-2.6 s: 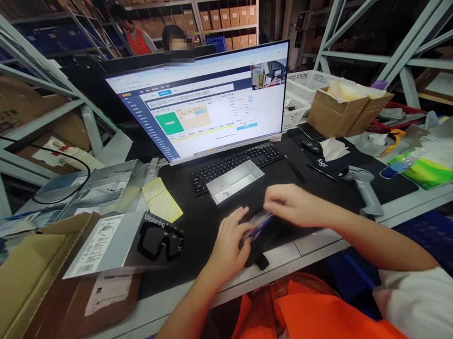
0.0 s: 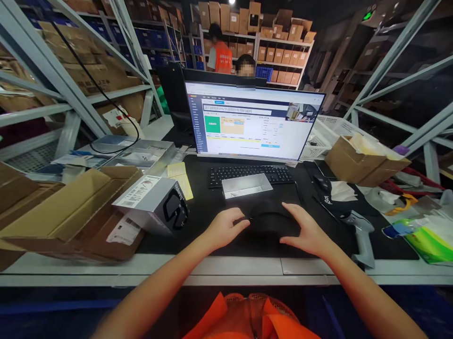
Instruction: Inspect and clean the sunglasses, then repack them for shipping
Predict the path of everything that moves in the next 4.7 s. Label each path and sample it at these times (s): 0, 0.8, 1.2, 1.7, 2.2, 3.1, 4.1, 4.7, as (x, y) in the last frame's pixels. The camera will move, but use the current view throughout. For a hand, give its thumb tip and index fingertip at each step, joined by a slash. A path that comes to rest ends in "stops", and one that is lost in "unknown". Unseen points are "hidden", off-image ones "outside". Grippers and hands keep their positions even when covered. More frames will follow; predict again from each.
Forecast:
black zippered glasses case: (269, 222) (261, 241) (252, 237) (254, 238) (261, 219) (264, 177) (247, 185) (251, 196)
white inner box tray: (246, 186) (246, 186) (246, 186) (246, 186) (246, 186) (246, 186) (250, 200) (255, 209)
left hand: (248, 221)/(245, 227) (268, 226)/(258, 237) (252, 232)/(251, 231) (248, 231)/(244, 235) (251, 238)/(256, 214) (253, 191)/(243, 174) (220, 177)/(230, 182) (233, 184)/(237, 191)
right hand: (280, 238)/(280, 204) (260, 250)/(259, 223) (253, 232)/(257, 229) (258, 220)/(258, 223) (267, 195)/(260, 202) (289, 168)/(276, 169) (263, 170)/(259, 171) (261, 176)/(256, 179)

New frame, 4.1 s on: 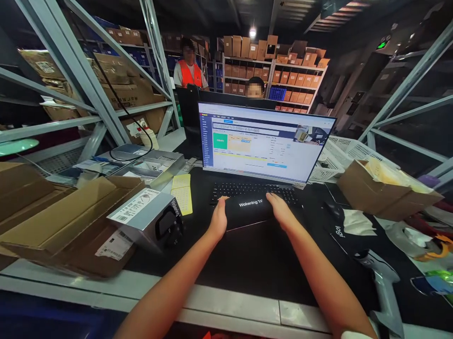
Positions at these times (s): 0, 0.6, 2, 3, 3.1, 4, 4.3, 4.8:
black zippered glasses case: (248, 207) (252, 220) (271, 209) (253, 233) (251, 231) (268, 236) (271, 250) (301, 205)
white inner box tray: (249, 224) (254, 236) (259, 206) (259, 235) (258, 233) (262, 242) (256, 247) (268, 246)
silver box sleeve with sunglasses print: (147, 219) (147, 219) hidden (197, 199) (190, 201) stops
left hand: (220, 197)/(231, 202) (233, 205)/(237, 213) unknown
right hand: (266, 192)/(262, 193) (264, 199)/(258, 201) (259, 222)/(267, 192) (242, 248)/(240, 220) (236, 243)/(239, 218) (278, 250)/(272, 226) (287, 275)/(259, 229) (320, 201)/(316, 191)

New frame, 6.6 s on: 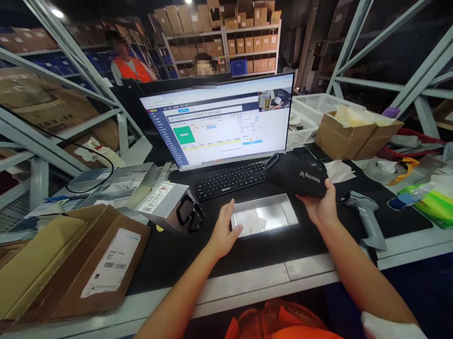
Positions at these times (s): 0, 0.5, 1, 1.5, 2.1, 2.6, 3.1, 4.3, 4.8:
black zippered glasses case: (297, 175) (260, 213) (261, 212) (261, 206) (265, 211) (265, 213) (255, 204) (256, 220) (246, 231)
white inner box tray: (264, 216) (262, 236) (261, 233) (263, 225) (266, 221) (265, 220) (256, 214) (253, 225) (246, 230)
silver box sleeve with sunglasses print: (171, 208) (171, 208) (171, 208) (171, 208) (171, 208) (171, 208) (171, 208) (173, 198) (188, 201)
left hand: (240, 224)/(234, 201) (244, 232)/(227, 201) (249, 232)/(224, 198) (242, 225)/(230, 201) (245, 227)/(237, 208) (243, 228)/(234, 211) (238, 226)/(226, 202) (151, 199)/(150, 193) (163, 199)/(177, 196)
right hand: (324, 180)/(310, 179) (284, 197)/(283, 183) (279, 188)/(273, 187) (281, 190)/(273, 189) (280, 197)/(277, 199) (280, 199)/(280, 198) (284, 187)/(279, 201) (274, 223)/(253, 205) (263, 231)/(250, 208)

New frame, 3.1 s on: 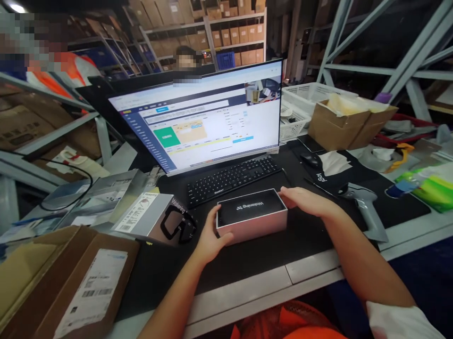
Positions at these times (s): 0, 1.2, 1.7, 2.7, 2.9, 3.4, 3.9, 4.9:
black zippered glasses case: (250, 206) (251, 227) (243, 238) (243, 248) (243, 246) (241, 224) hidden hidden
white inner box tray: (252, 218) (249, 233) (242, 237) (246, 250) (245, 249) (242, 225) hidden hidden
silver box sleeve with sunglasses print: (156, 219) (159, 208) (177, 209) (176, 217) (179, 216) (192, 218) (188, 212) (232, 224)
gray barcode scanner: (366, 209) (366, 209) (366, 209) (366, 209) (366, 209) (366, 209) (366, 209) (377, 216)
left hand: (233, 232)/(220, 206) (130, 214)/(131, 206) (147, 212)/(163, 206) (129, 224)/(148, 211) (138, 218)/(154, 209) (161, 229)/(171, 215) (160, 224)/(148, 216) (221, 238)/(195, 214)
right hand: (280, 186)/(276, 201) (271, 230)/(248, 210) (260, 237)/(246, 211) (256, 243)/(244, 219) (263, 213)/(249, 213) (263, 174)/(249, 178) unknown

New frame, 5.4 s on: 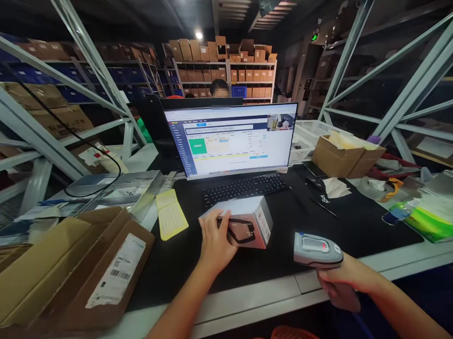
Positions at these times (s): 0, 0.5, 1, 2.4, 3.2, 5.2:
silver box sleeve with sunglasses print: (241, 223) (239, 227) (245, 224) (248, 229) stops
gray barcode scanner: (325, 261) (331, 245) (352, 253) (315, 246) stops
yellow sticker sheet: (171, 214) (171, 214) (171, 214) (171, 214) (171, 214) (179, 200)
left hand: (232, 233)/(230, 211) (231, 239)/(238, 215) (233, 234)/(237, 215) (238, 247)/(238, 220) (227, 256)/(225, 220) (173, 182)/(177, 179)
right hand: (317, 276)/(303, 260) (322, 250)/(317, 255) (344, 259)/(334, 261) (310, 183)/(312, 176) (309, 184)/(309, 178) (315, 159)/(307, 156)

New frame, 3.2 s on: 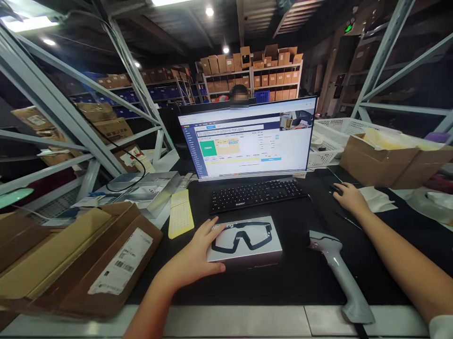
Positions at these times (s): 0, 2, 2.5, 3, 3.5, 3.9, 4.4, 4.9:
yellow sticker sheet: (180, 213) (181, 200) (193, 217) (189, 213) (195, 207) (193, 207) (198, 205) (192, 197)
left hand: (223, 266)/(226, 226) (173, 182)/(180, 179) (199, 198)/(205, 182) (196, 203)/(206, 184) (197, 201)/(207, 185) (194, 204)/(205, 184) (198, 204)/(210, 192) (188, 200)/(196, 175)
right hand: (335, 191)/(335, 184) (335, 160)/(326, 157) (206, 184)/(211, 190) (203, 186)/(213, 195) (206, 186)/(213, 193) (203, 189)/(211, 196) (210, 191)/(214, 197) (200, 189)/(202, 191)

